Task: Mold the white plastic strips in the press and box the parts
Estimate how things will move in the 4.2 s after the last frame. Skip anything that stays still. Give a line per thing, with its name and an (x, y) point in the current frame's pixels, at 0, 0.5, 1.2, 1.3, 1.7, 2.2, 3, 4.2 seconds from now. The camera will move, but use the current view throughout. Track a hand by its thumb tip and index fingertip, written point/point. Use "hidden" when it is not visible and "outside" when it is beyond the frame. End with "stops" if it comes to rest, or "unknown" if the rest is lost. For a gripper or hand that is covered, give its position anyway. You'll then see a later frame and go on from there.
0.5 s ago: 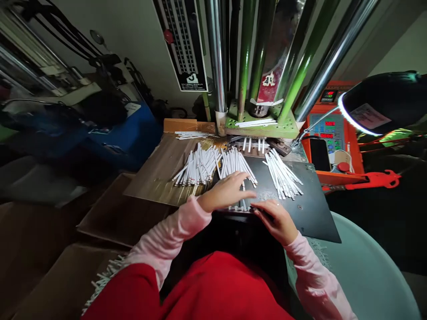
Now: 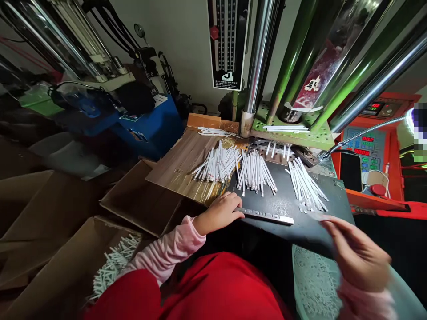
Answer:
white plastic strip: hidden hidden (265, 183) (265, 186) (266, 190) (262, 191) stops
white plastic strip: hidden hidden (286, 188) (298, 189) (285, 194) (280, 192) stops
white plastic strip: hidden hidden hidden hidden hidden hidden (253, 177) (253, 189)
white plastic strip: hidden hidden hidden hidden hidden hidden (302, 197) (291, 196)
left hand: (244, 214)/(240, 211) (240, 179)/(239, 180) (256, 207)/(255, 209) (257, 208)/(256, 210) (258, 210)/(257, 213) (248, 195)/(243, 196) (242, 193)/(243, 187) (248, 209)/(249, 211)
right hand: (329, 229)/(326, 221) (330, 218)/(328, 214) (297, 200)/(299, 203) (301, 207)/(303, 209) (273, 214)/(273, 217) (282, 202)/(281, 201) (299, 193)/(296, 193) (279, 214)/(281, 219)

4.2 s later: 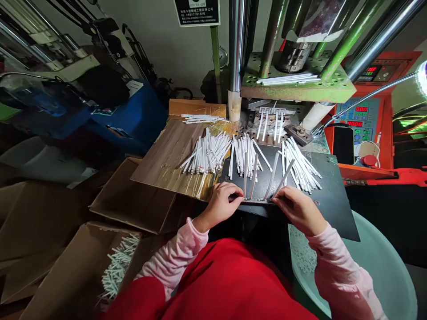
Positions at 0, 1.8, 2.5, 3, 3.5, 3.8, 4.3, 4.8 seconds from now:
slotted metal bar: (271, 110) hidden (260, 194) stops
slotted metal bar: (258, 202) (248, 175) (269, 149) hidden hidden hidden hidden (272, 111)
set of four white plastic strips: (270, 126) hidden (259, 225) stops
white plastic strip: (254, 177) (236, 155) (256, 136) (263, 128) (262, 130) (261, 133) (263, 128) (265, 125)
white plastic strip: (272, 176) (258, 150) (273, 135) (279, 129) (277, 131) (270, 134) (272, 129) (275, 126)
white plastic strip: (246, 176) (223, 154) (245, 135) (255, 126) (256, 129) (254, 134) (256, 129) (259, 124)
white plastic strip: (284, 179) (271, 153) hidden hidden hidden (277, 136) (277, 133) (281, 127)
left hand: (242, 197)/(242, 199) (226, 180)/(228, 178) (253, 152)/(253, 147) unknown

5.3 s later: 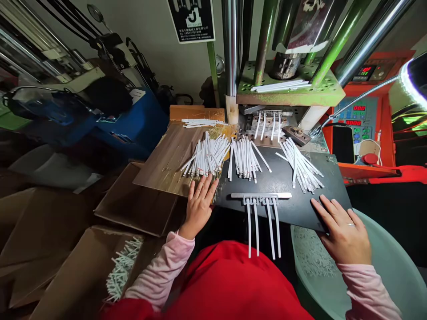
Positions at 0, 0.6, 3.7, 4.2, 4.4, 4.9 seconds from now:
white plastic strip: hidden hidden hidden (230, 164) (235, 168) (246, 171)
white plastic strip: hidden hidden hidden (264, 159) (282, 159) (262, 173)
left hand: (205, 201)/(217, 180) (208, 201)/(217, 180) (227, 176)/(228, 176) (236, 185)/(235, 190) (238, 189)/(237, 191) (250, 195)/(252, 191)
right hand: (319, 224)/(313, 201) (317, 223)/(313, 200) (329, 191)/(326, 188) (274, 171)/(272, 169) (295, 174)/(292, 172) (262, 198)/(263, 199)

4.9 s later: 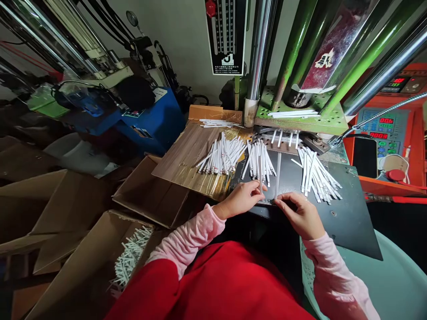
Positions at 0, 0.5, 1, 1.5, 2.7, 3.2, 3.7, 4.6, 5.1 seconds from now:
slotted metal bar: (268, 203) (268, 203) (268, 203) (268, 203) (273, 200) (267, 187) (268, 184) (288, 162) (287, 116)
slotted metal bar: hidden hidden hidden hidden (290, 114) hidden hidden (273, 196) (273, 196)
white plastic strip: hidden hidden hidden hidden (282, 131) hidden hidden (263, 229) (263, 229)
white plastic strip: hidden hidden hidden hidden (292, 131) hidden hidden (277, 234) (277, 234)
white plastic strip: hidden hidden hidden hidden (276, 129) hidden hidden (255, 230) (255, 230)
white plastic strip: hidden hidden hidden hidden (297, 131) hidden hidden (285, 235) (285, 235)
white plastic strip: (260, 173) (265, 179) (264, 180) (264, 180) (262, 183) (255, 177) (253, 172) (272, 145) (279, 135)
white plastic strip: (278, 176) (283, 179) (280, 180) (280, 180) (278, 182) (271, 176) (272, 172) (286, 145) (291, 134)
white plastic strip: hidden hidden hidden (257, 171) (258, 183) (251, 176) (244, 172) (264, 145) (272, 134)
white plastic strip: hidden hidden hidden hidden (289, 184) (284, 181) (288, 177) (311, 158) (296, 135)
left hand: (263, 197)/(266, 193) (260, 201)/(265, 202) (243, 174)/(244, 175) (254, 193)/(252, 195) (255, 203)/(254, 198) (246, 190)/(249, 187) (244, 184)/(247, 181) (268, 161)/(269, 158) (275, 114)/(278, 114)
right hand: (275, 200)/(276, 202) (277, 203)/(277, 204) (273, 171)/(276, 174) unknown

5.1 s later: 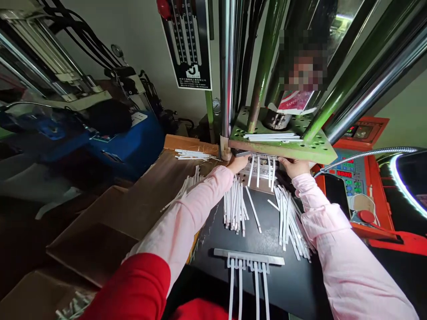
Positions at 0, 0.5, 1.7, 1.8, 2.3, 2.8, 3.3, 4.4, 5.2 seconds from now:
slotted metal bar: (249, 257) (249, 257) (249, 257) (249, 257) (249, 257) (249, 257) (249, 257) (255, 276) (246, 319)
left hand: (252, 152)/(255, 151) (257, 149)/(253, 148) (223, 218)/(237, 197) (204, 250)/(214, 215) (185, 252)/(201, 227) (185, 254)/(200, 228) (208, 272)/(217, 244) (271, 269)/(265, 279) (275, 207)/(277, 225)

